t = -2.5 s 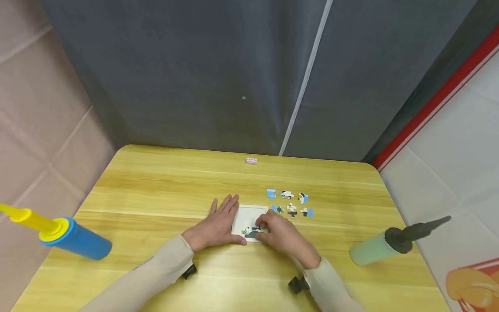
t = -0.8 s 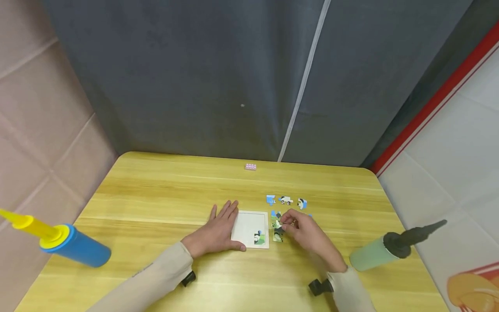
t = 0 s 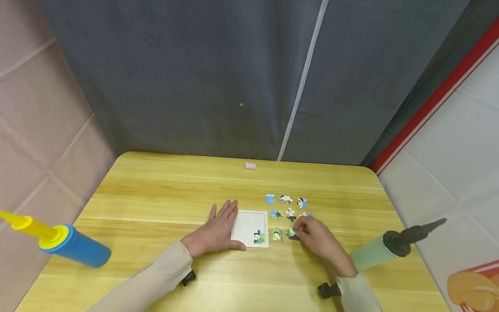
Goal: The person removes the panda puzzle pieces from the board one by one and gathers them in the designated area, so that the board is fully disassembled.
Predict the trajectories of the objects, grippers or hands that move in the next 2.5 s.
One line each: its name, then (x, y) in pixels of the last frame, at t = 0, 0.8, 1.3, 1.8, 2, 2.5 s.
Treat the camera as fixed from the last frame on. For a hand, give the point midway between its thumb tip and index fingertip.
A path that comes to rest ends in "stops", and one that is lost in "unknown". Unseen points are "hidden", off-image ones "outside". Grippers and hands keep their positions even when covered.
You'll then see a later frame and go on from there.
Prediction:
green corner panda puzzle piece: (260, 237) (259, 237) (260, 236) (276, 230) (294, 230) (308, 234)
right hand: (296, 234) (262, 236) (259, 239) (276, 227) (293, 224) (310, 229)

